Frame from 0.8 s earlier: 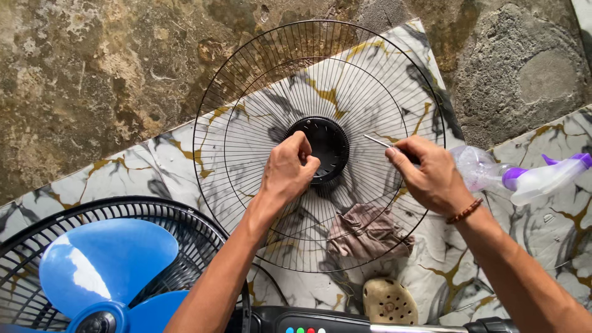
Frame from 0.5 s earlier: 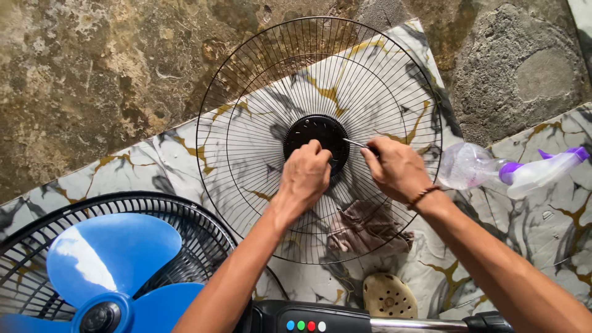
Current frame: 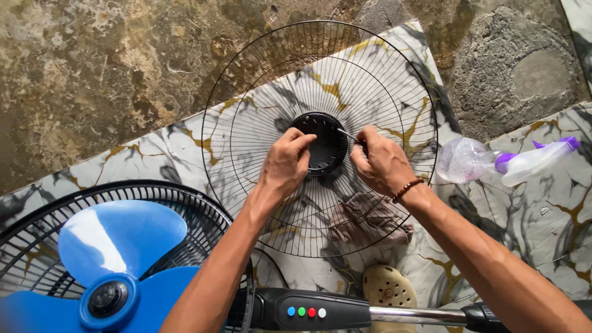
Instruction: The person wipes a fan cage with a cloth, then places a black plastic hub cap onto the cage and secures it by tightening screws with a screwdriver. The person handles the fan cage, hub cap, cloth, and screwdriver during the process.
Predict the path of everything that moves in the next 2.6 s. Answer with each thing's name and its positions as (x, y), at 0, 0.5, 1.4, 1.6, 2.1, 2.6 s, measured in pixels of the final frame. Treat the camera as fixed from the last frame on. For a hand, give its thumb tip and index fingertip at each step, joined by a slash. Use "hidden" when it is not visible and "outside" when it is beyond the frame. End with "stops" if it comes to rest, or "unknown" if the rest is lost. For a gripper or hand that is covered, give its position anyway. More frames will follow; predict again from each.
black wire fan cage with hub cap: (319, 140) (324, 140) (335, 137) stops
screwdriver with black handle: (356, 140) (340, 157) (355, 161) (362, 156) stops
left hand: (307, 149)/(314, 138) (314, 173)/(314, 167) (333, 169)/(334, 164) (332, 167)/(332, 163) (333, 160)/(337, 153) (340, 169)/(342, 165)
right hand: (352, 149)/(359, 140) (342, 174)/(345, 158) (353, 172)/(353, 156) (355, 169)/(356, 152) (361, 163)/(361, 153) (362, 161)/(362, 152)

